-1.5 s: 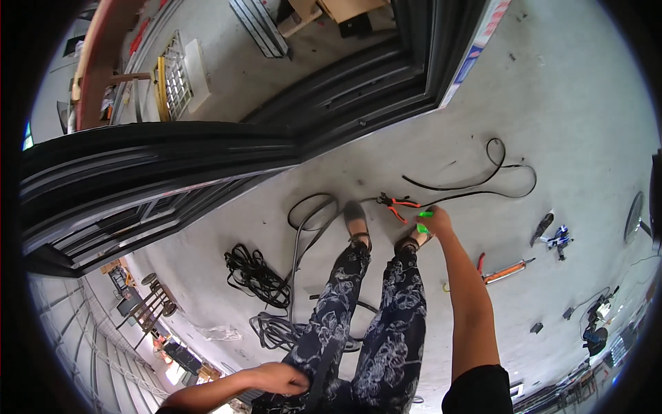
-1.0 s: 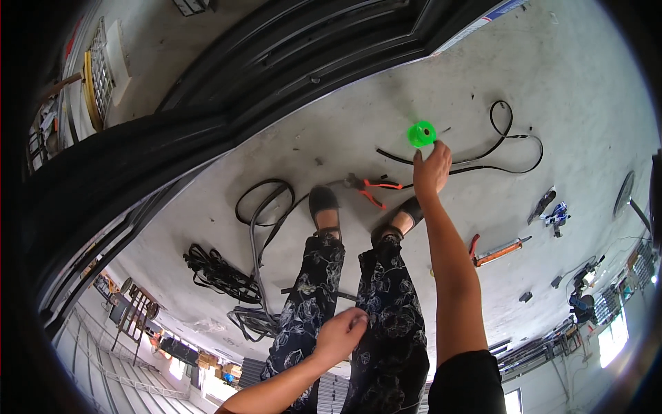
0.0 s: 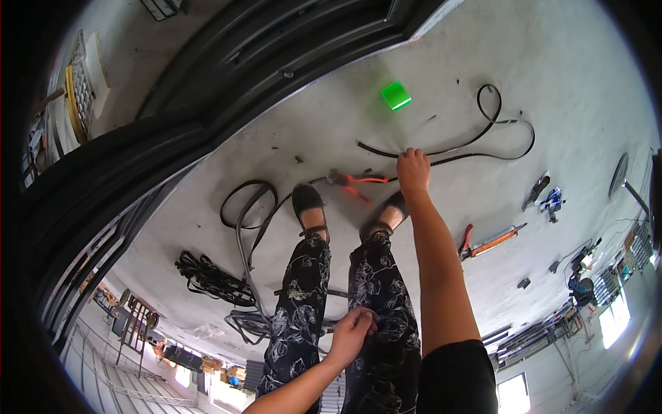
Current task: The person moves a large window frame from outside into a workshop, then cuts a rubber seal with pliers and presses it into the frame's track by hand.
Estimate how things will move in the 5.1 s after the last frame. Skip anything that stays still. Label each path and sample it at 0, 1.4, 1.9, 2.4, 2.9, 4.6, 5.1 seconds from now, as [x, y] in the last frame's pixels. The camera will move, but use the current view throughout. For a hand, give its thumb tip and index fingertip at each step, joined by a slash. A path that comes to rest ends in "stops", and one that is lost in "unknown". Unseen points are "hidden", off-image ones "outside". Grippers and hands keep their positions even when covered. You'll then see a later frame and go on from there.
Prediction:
black rubber seal strip: [491, 155] [486, 159] [508, 179] hidden hidden hidden hidden
left hand: [369, 314]/[376, 316] [374, 312]/[382, 316] [343, 302]/[349, 301] unknown
right hand: [404, 162]/[405, 161] [397, 179]/[397, 178] [461, 227]/[439, 229] unknown

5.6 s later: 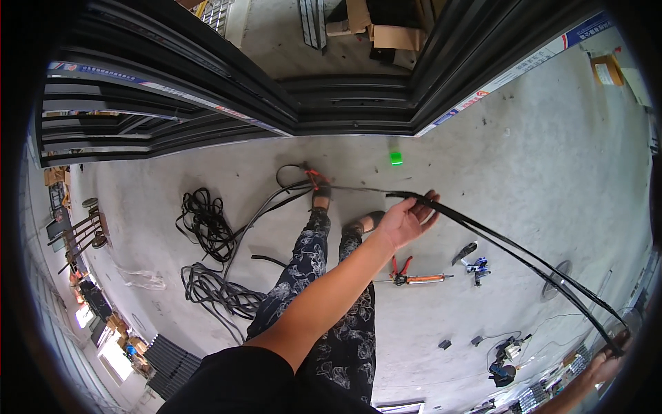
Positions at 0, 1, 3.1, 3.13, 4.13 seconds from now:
black rubber seal strip: [538, 267] [455, 217] [406, 178] [408, 181] [350, 176]
left hand: [415, 199]/[423, 198] [427, 312]/[427, 297] [309, 231]/[310, 240] [311, 231]/[312, 240] [278, 221]/[282, 228]

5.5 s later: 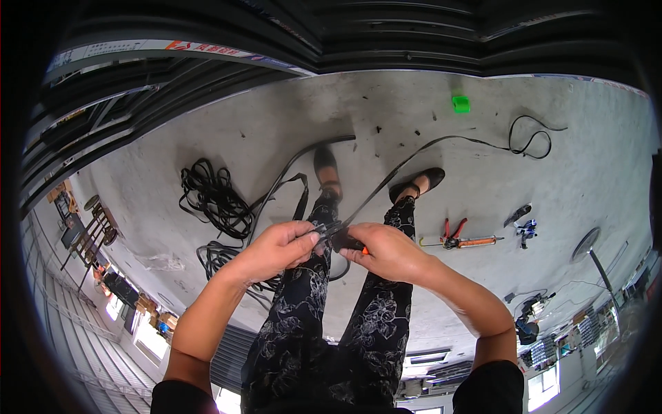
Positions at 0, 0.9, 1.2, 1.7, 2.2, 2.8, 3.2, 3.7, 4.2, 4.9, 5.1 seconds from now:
black rubber seal strip: [447, 137] [460, 130] [445, 122] [479, 113] hidden hidden hidden hidden hidden hidden hidden
orange-handled pliers: [352, 243] [361, 235] [381, 203] [402, 131] [400, 144] stops
left hand: [319, 236]/[320, 254] [371, 206]/[363, 206] [340, 160]/[340, 159] [360, 180]/[358, 172] unknown
right hand: [344, 255]/[351, 241] [372, 239]/[377, 229] [383, 207]/[388, 202] [398, 160]/[412, 136] unknown

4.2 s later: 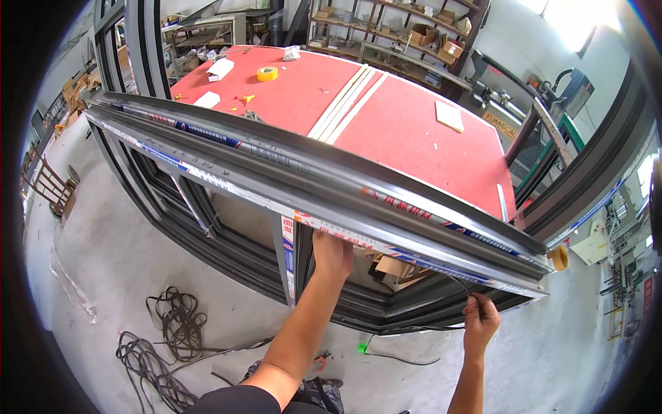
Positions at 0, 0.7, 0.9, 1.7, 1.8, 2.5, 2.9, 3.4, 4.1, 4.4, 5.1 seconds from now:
black rubber seal strip: [465, 290] [462, 289] [457, 290] [464, 285] [467, 285] [467, 284] [470, 285] [474, 315] [487, 275] [490, 272] [501, 272]
left hand: [336, 214]/[341, 203] [347, 216]/[352, 206] [359, 214]/[365, 204] [371, 224]/[375, 216] [376, 225]/[379, 216] [392, 239]/[391, 233] [334, 213]/[334, 206] [350, 215]/[354, 201] [395, 207]/[399, 195] [396, 206]/[403, 199] [422, 221]/[424, 211]
right hand: [473, 300]/[472, 299] [464, 294]/[464, 292] [463, 298]/[464, 294] [460, 281]/[460, 279] [461, 280]/[460, 279] [463, 274]/[460, 272] [460, 276]/[460, 275] [482, 329]/[492, 321] [500, 317]/[502, 314] [504, 315]/[506, 312] [510, 307]/[512, 305]

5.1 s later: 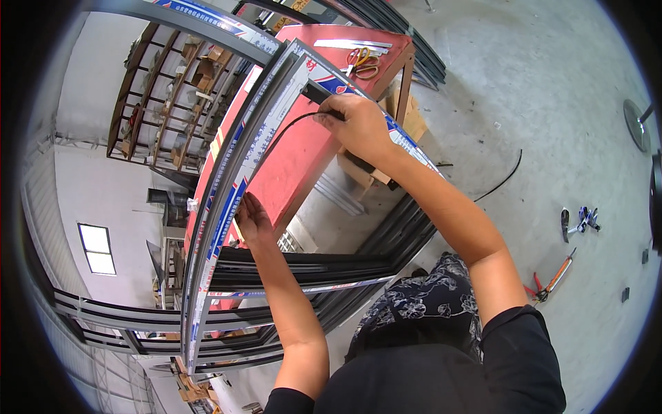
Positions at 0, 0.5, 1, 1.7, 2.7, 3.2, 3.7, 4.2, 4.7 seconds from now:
black rubber seal strip: [302, 116] [305, 116] [304, 117] [309, 132] [326, 134] [318, 149] [357, 185] [324, 132] [325, 131]
left hand: [236, 204]/[235, 196] [241, 191]/[242, 182] [235, 202]/[234, 193] [237, 213]/[235, 204] [247, 202]/[239, 195] [254, 199]/[247, 191] [262, 193]/[254, 189] [264, 189]/[255, 188] [268, 181]/[257, 182]
right hand: [322, 120]/[326, 113] [321, 123]/[328, 116] [320, 127]/[325, 121] [321, 148]/[326, 143] [330, 139]/[332, 132] [321, 154]/[321, 153] [342, 193]/[340, 186] [346, 135]/[350, 131] [335, 138]/[340, 134]

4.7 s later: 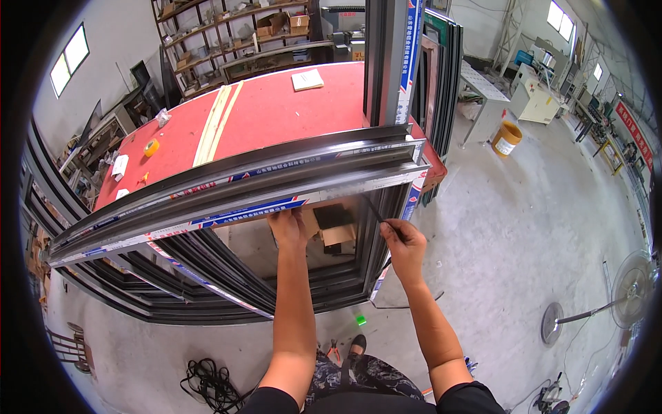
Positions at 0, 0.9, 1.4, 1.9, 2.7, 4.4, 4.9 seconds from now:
black rubber seal strip: [375, 212] [371, 209] [361, 206] [350, 195] [304, 186] [325, 159] [325, 159]
left hand: [289, 198]/[279, 189] [300, 193]/[289, 182] [309, 192]/[298, 179] [323, 187]/[313, 170] [338, 177]/[337, 163] [288, 340]/[286, 338] [273, 330]/[272, 327]
right hand: [383, 226]/[385, 225] [379, 213]/[378, 213] [379, 207]/[380, 206] [381, 203]/[381, 203] [375, 194]/[374, 193] [323, 365]/[325, 364] [325, 356]/[331, 356]

